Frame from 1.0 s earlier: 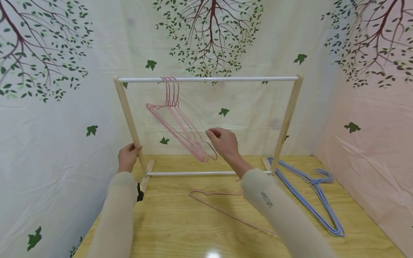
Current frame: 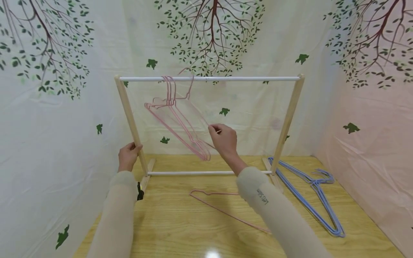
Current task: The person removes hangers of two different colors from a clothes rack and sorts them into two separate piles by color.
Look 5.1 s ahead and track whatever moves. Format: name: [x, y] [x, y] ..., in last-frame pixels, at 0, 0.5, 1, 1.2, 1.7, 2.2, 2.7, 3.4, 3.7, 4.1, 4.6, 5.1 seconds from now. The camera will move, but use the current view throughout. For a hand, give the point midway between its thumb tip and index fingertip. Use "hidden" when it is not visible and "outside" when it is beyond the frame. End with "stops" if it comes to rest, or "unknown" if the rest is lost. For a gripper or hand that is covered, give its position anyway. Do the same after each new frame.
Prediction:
pink wire hanger: [190, 116] [207, 111] [224, 112] [232, 117] [243, 139] [245, 165] [237, 186] [242, 199] stops
right hand: [210, 126] [223, 126] [242, 129] [250, 133] [266, 155] [270, 178] [264, 198] [265, 206] [268, 209] [270, 209] [260, 187] [242, 156]

